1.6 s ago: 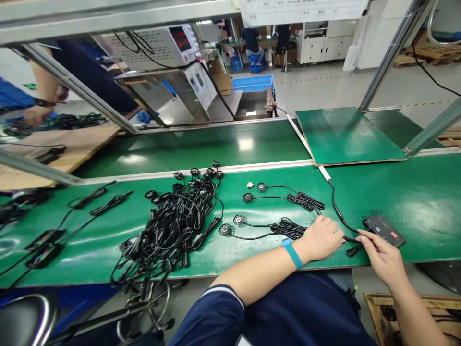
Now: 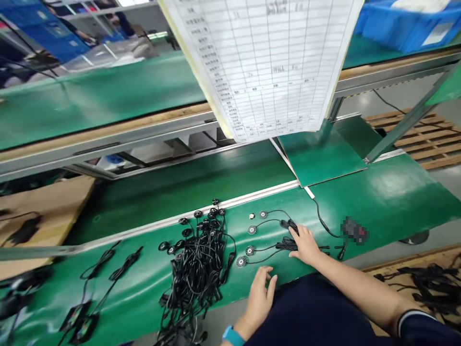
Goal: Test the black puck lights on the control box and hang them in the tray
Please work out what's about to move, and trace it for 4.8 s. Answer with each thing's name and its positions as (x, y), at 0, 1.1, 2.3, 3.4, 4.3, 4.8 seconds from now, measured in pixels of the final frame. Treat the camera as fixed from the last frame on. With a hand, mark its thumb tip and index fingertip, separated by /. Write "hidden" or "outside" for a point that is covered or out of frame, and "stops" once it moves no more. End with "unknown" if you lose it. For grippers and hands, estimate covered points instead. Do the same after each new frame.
bunch of black puck lights with cables: (285, 243) (451, 342) hidden hidden hidden hidden
left hand: (274, 276)/(274, 272) (429, 335)/(406, 298) unknown
right hand: (292, 257)/(289, 229) outside unknown

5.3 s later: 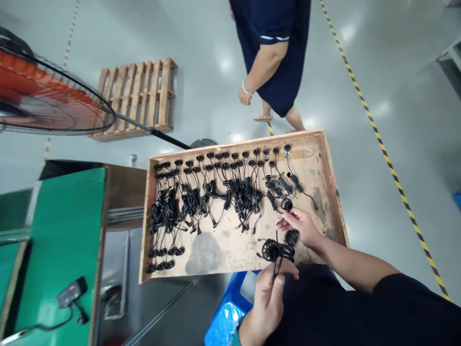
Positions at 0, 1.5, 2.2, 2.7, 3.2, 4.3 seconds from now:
bunch of black puck lights with cables: (274, 252) (245, 238) (222, 270) (218, 307) (248, 271) (286, 248)
black puck light with cable: (290, 223) (293, 241) (308, 306) (327, 275) hidden (289, 188)
left hand: (282, 275)/(296, 277) (244, 233)/(251, 230) (234, 260)/(237, 262) (225, 316)/(234, 300) (249, 274)/(255, 274) (290, 249)/(296, 256)
right hand: (284, 213)/(286, 219) (319, 222)/(315, 228) (366, 343)/(352, 326) (320, 260)/(317, 259) unknown

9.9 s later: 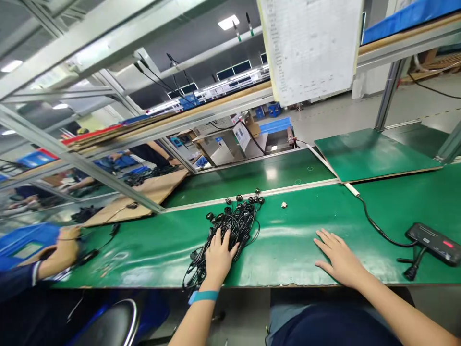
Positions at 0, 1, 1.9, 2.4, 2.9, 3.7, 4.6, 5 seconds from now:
bunch of black puck lights with cables: hidden hidden hidden hidden hidden (223, 222) (185, 204) (223, 188)
left hand: (234, 243)/(228, 233) (243, 224)/(238, 224) unknown
right hand: (316, 263)/(314, 242) (317, 259)/(316, 242) (319, 260)/(317, 243) (318, 258)/(317, 243) (318, 258)/(317, 243) (318, 256)/(316, 242) (319, 256)/(317, 243) (288, 271)/(286, 233)

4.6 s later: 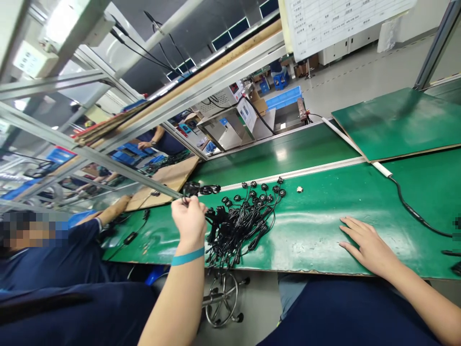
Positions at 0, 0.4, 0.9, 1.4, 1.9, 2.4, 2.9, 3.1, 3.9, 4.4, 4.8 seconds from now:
bunch of black puck lights with cables: (196, 194) (232, 181) (315, 213) (342, 231) (347, 234) (346, 237) (333, 224) hidden hidden hidden hidden
left hand: (198, 195)/(188, 201) (236, 188)/(218, 194) (297, 196)/(286, 203) (316, 246)/(314, 243) (294, 231)/(293, 228) (305, 243)/(305, 236) (300, 226)/(298, 225) (299, 231)/(297, 229) (303, 220)/(305, 213) (297, 216)/(299, 208) (302, 216)/(302, 205)
right hand: (342, 243)/(339, 229) (311, 262)/(306, 221) (336, 248)/(338, 247) (366, 224)/(379, 233) (373, 219)/(365, 216) (390, 262)/(388, 260) (371, 236)/(370, 240) (374, 245)/(371, 249) (365, 229)/(364, 228) (368, 240)/(363, 238) (348, 211)/(341, 205)

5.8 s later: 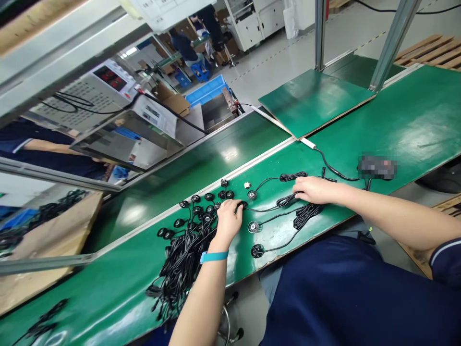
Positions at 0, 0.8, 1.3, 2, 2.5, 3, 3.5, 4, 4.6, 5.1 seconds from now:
black puck light with cable: (291, 235) (291, 235) (291, 235) (276, 239) (251, 248) (272, 237) (275, 232) (282, 228) (287, 221) (303, 219)
black puck light with cable: (277, 205) (286, 191) (286, 195) stops
small white test piece: (247, 185) (247, 185) (247, 185) (258, 220) (246, 249) (246, 246) (245, 244) (247, 237) hidden hidden
left hand: (242, 206)/(243, 203) (254, 207)/(253, 209) (236, 233)/(238, 230) (256, 249)/(256, 250) (247, 252)/(249, 244) (253, 254)/(249, 248) (252, 246)/(244, 241) (312, 239)/(314, 224) (321, 208)/(326, 204) (341, 196)/(342, 196)
right hand: (296, 195)/(294, 196) (306, 180)/(311, 185) (253, 182)/(248, 177) (263, 218)/(266, 220) (250, 250)/(252, 250) (246, 255)/(248, 248) (293, 200)/(296, 195) (324, 178)/(319, 182) (359, 194)/(357, 194) (356, 191)/(351, 191)

